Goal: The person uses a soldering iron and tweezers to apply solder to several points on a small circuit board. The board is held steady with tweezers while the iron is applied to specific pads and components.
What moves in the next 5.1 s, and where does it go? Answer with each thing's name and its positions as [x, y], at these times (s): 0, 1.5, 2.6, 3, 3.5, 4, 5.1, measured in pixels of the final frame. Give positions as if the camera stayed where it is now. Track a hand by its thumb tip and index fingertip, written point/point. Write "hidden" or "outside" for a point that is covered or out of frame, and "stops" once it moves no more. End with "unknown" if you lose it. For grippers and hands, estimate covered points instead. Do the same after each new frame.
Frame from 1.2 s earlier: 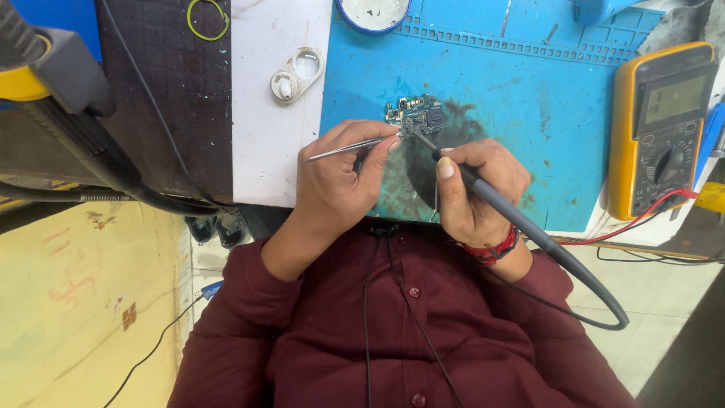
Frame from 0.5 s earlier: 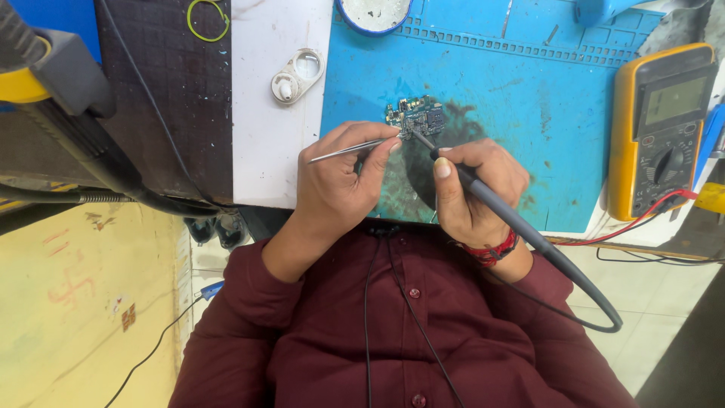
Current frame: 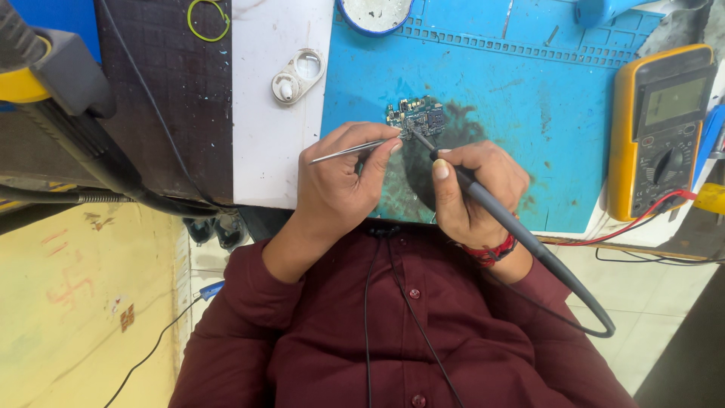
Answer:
grey soldering iron: [479, 194] [480, 195] [479, 192] [489, 190] [485, 197] [482, 198] [526, 194]
right hand: [439, 157]/[450, 159] [439, 158]/[450, 160] [439, 156]/[450, 157] [449, 155]/[455, 153] [448, 158]/[461, 158] [444, 158]/[456, 160] [497, 139]/[508, 154]

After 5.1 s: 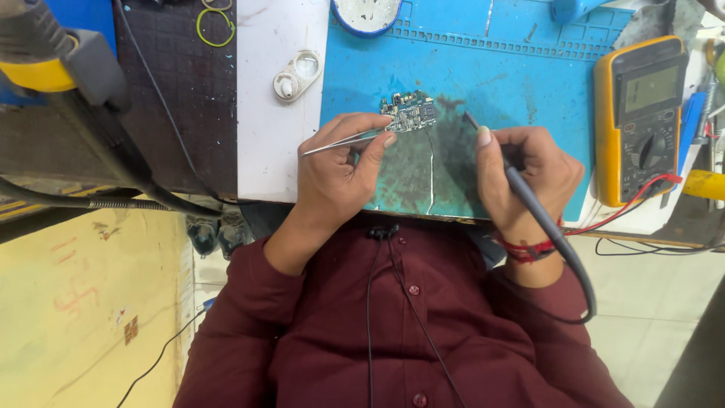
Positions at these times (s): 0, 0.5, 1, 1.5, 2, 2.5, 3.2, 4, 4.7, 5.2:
grey soldering iron: [517, 182] [542, 184] [433, 151] [453, 161] [487, 178] [468, 180] stops
metal tweezers: [348, 141] [342, 139] [312, 129] [319, 131] [342, 142] [337, 137] stops
left hand: [389, 137]/[385, 120] [386, 136]/[382, 119] [356, 123]/[350, 103] [364, 124]/[358, 108] [384, 132]/[381, 120] [378, 126]/[373, 118] stops
right hand: [487, 132]/[498, 146] [485, 134]/[495, 147] [413, 141]/[418, 101] [418, 136]/[446, 98] [443, 149]/[455, 143] [425, 150]/[435, 144] stops

